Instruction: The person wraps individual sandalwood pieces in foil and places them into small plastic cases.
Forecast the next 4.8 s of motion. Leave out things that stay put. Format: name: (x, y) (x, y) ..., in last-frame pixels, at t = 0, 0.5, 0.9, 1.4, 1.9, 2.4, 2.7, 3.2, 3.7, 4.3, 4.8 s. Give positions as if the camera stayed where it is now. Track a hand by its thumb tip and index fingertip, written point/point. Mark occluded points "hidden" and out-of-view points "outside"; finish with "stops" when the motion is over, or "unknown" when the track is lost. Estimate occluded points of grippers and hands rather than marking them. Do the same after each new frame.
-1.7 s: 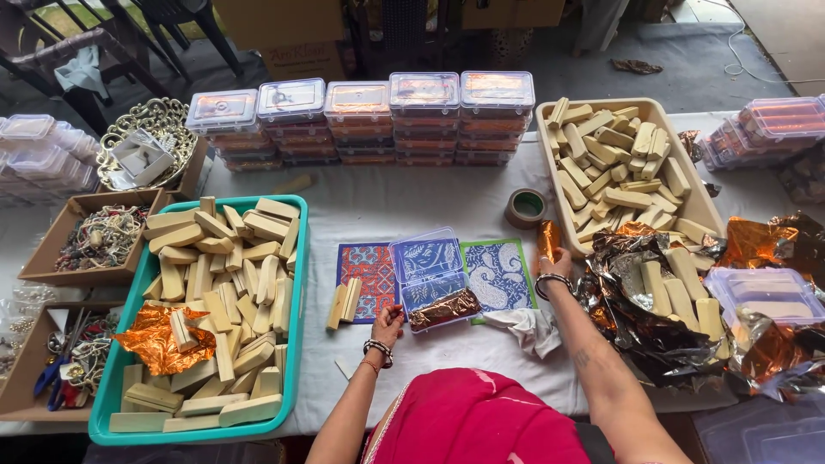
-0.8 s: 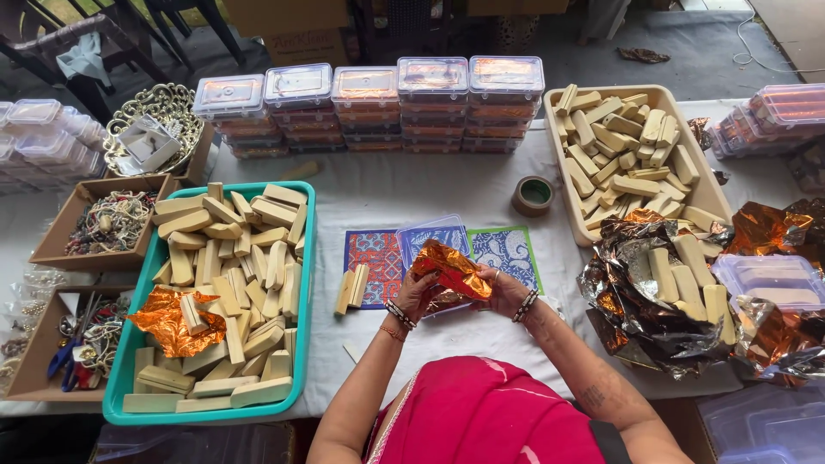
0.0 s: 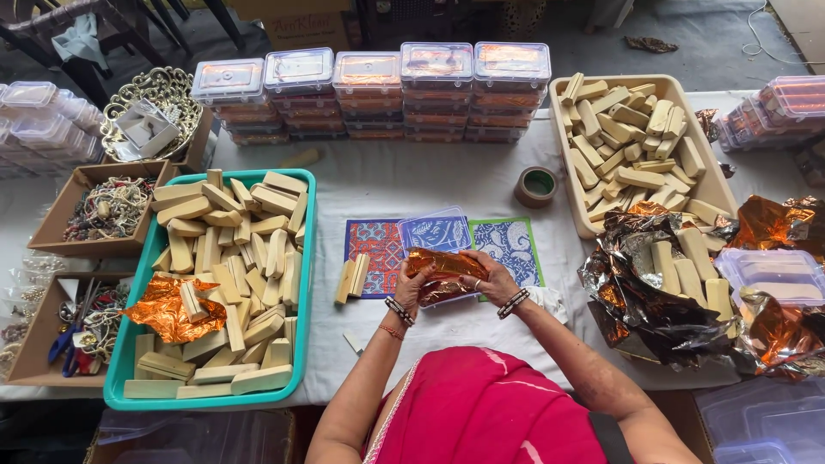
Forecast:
clear plastic case with hinged lid: (442, 268) (442, 268) (442, 268) (442, 270) (442, 271) (443, 272) (447, 272) (451, 279) stops
left hand: (430, 265)/(421, 253) (435, 272)/(428, 261) (434, 276)/(420, 267) (434, 274)/(417, 272) (429, 275)/(417, 273) (428, 274)/(405, 262) (412, 252)/(396, 247) (429, 282)/(413, 269) (431, 297)/(406, 283) (438, 292)/(419, 270) (428, 290)/(417, 274)
right hand: (461, 278)/(459, 251) (464, 251)/(457, 250) (457, 264)/(455, 254) (457, 262)/(469, 256) (458, 269)/(462, 259) (456, 266)/(470, 256) (470, 246)/(477, 252) (479, 255)/(482, 247) (475, 281)/(484, 262) (485, 272)/(483, 269) (482, 286)/(484, 270)

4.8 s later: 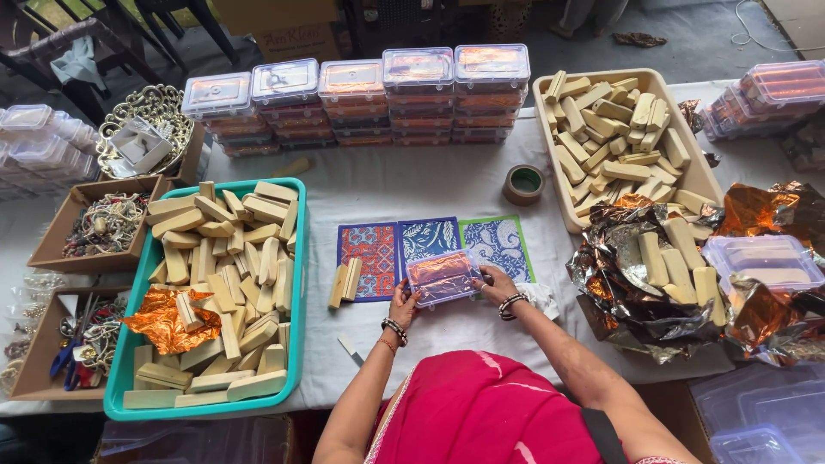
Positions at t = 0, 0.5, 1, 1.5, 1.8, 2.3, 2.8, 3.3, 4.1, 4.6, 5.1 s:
white wiping cloth: (540, 299) (540, 299) (537, 309) (536, 294) (484, 247) (454, 259) (400, 286) (455, 267) (461, 270) (413, 289) (466, 269)
left hand: (421, 289)/(410, 274) (434, 295)/(416, 279) (436, 297)/(418, 283) (438, 294)/(420, 281) (429, 286)/(415, 273) (425, 291)/(414, 274) stops
right hand: (474, 281)/(475, 266) (504, 288)/(507, 269) (537, 317)/(534, 292) (548, 299)/(543, 285) (487, 257)/(490, 245) (446, 269)/(442, 249) (402, 286)/(396, 271) (453, 275)/(454, 251) (450, 276)/(453, 253) (402, 286)/(397, 266) (456, 267)/(458, 244)

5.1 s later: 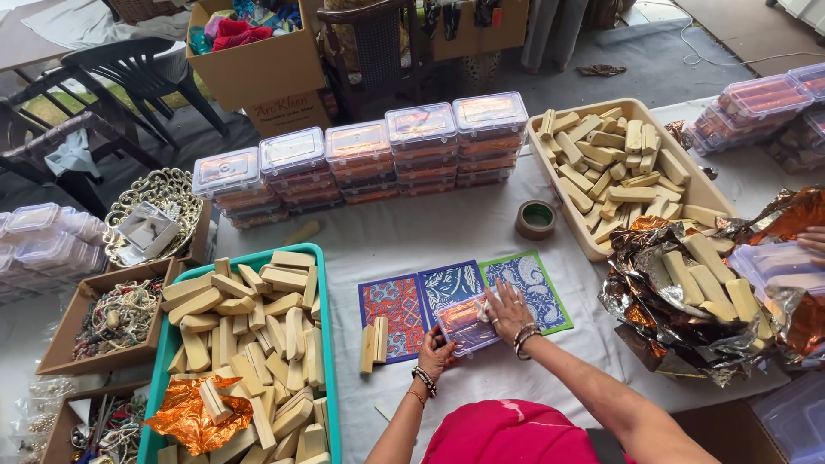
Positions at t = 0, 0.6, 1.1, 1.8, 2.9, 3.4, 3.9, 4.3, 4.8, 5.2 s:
orange foil-wrapped bundle: (464, 314) (485, 304) (471, 315) (479, 314) (452, 323) (468, 320) (467, 319) (444, 308) (455, 317) (458, 353)
clear plastic case with hinged lid: (470, 325) (474, 321) (476, 326) (480, 327) (468, 333) (473, 331) (471, 333) (450, 318) (470, 322) (469, 345)
white wiping cloth: (491, 309) (448, 323) (501, 308) (437, 338) (468, 312) (502, 307) (497, 296) (493, 317) (494, 302) (476, 308)
left hand: (456, 340)/(442, 322) (454, 339)/(448, 327) (457, 340)/(443, 321) (456, 342)/(439, 314) (457, 342)/(438, 318) (468, 332)/(447, 326) (451, 332)/(442, 315) (433, 322)/(414, 310) (465, 338)/(449, 317) (438, 322)/(427, 310)
right hand: (486, 310)/(483, 287) (440, 327)/(432, 304) (503, 316)/(505, 288) (444, 347)/(433, 327) (473, 326)/(465, 304) (506, 313)/(508, 304) (499, 291)/(485, 296) (488, 310)/(484, 308) (486, 306)/(480, 305) (479, 319)/(472, 319)

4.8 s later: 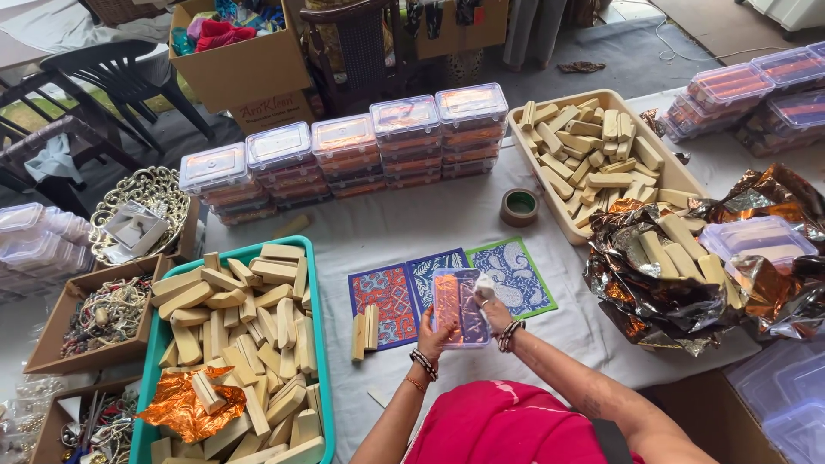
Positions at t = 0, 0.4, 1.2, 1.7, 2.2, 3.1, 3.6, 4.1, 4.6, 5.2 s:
orange foil-wrapped bundle: (446, 304) (450, 338) (479, 323) (459, 341) (455, 340) (473, 339) (459, 322) (470, 301) (471, 334) (467, 308)
clear plastic case with hinged lid: (460, 308) (460, 330) (462, 321) (456, 331) (457, 331) (470, 329) (454, 316) stops
white wiping cloth: (483, 289) (466, 294) (428, 324) (468, 300) (456, 297) (492, 281) (496, 295) (449, 312) (458, 296) (446, 339)
left hand: (456, 323)/(440, 305) (429, 309)/(418, 299) (428, 317)/(432, 315) (439, 325)/(433, 323) (436, 324)/(434, 322) (439, 321)/(441, 315) (423, 313)/(415, 307) (447, 326)/(446, 316) (451, 335)/(446, 324) (452, 336)/(447, 323)
right hand: (476, 293)/(470, 292) (469, 304)/(463, 306) (435, 342)/(421, 315) (467, 327)/(461, 294) (455, 321)/(445, 289) (490, 282)/(480, 294) (488, 299)/(481, 296) (450, 324)/(446, 303) (467, 317)/(449, 289) (454, 339)/(452, 325)

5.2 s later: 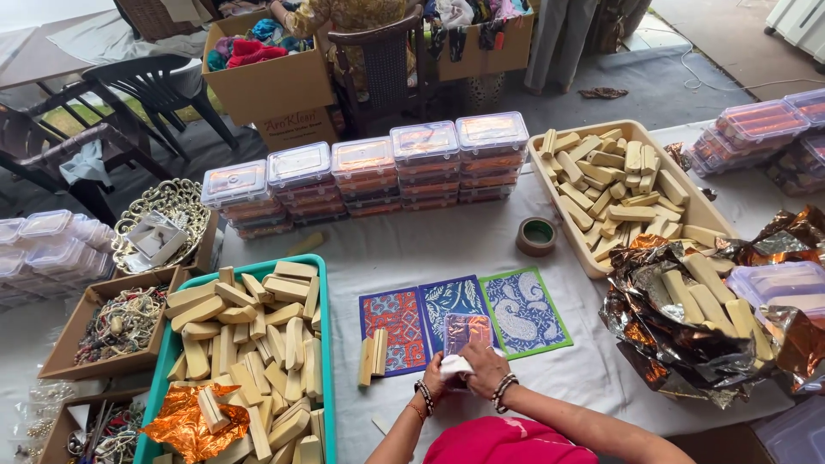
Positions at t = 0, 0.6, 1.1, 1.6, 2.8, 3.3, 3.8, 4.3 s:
orange foil-wrapped bundle: (478, 335) (481, 360) (479, 337) (478, 336) (478, 345) (487, 359) (459, 324) (464, 329)
clear plastic case with hinged lid: (467, 348) (471, 352) (467, 345) (467, 353) (467, 355) (476, 358) (447, 329) (469, 341)
white wiping cloth: (455, 367) (468, 332) (450, 371) (454, 352) (479, 354) (496, 336) (486, 341) (481, 306)
left hand: (462, 364)/(457, 349) (461, 360)/(457, 348) (459, 360)/(454, 347) (456, 356)/(457, 349) (458, 357)/(455, 350) (463, 364)/(462, 357) (440, 338)/(435, 332) (456, 347)/(451, 344)
right hand: (463, 368)/(462, 352) (477, 341)/(464, 314) (449, 370)/(446, 351) (458, 361)/(446, 330) (482, 369)/(490, 326) (485, 333)/(496, 319) (473, 336)/(473, 330) (480, 320)/(480, 306)

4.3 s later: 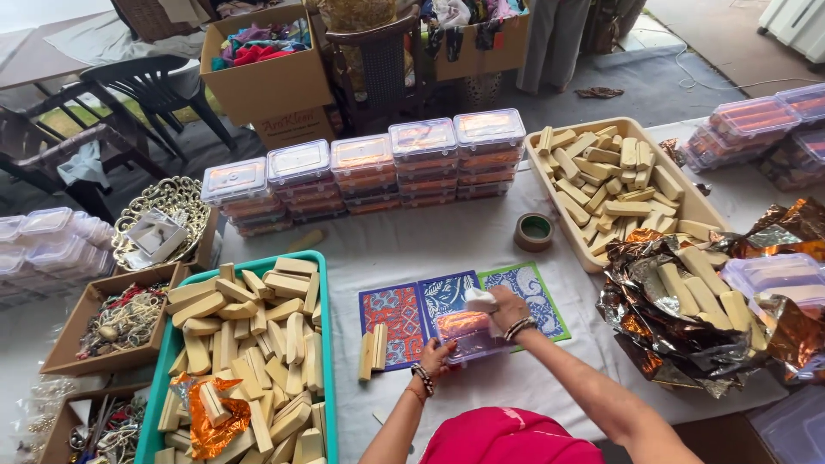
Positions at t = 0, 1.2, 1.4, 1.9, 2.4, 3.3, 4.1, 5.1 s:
white wiping cloth: (481, 300) (453, 341) (480, 315) (503, 336) (512, 312) (445, 361) (456, 355) (482, 344)
right hand: (480, 314)/(480, 300) (459, 351)/(444, 313) (477, 331)/(476, 292) (503, 347)/(515, 314) (509, 310)/(496, 313) (460, 356)/(447, 327) (469, 356)/(453, 324) (491, 361)/(499, 320)

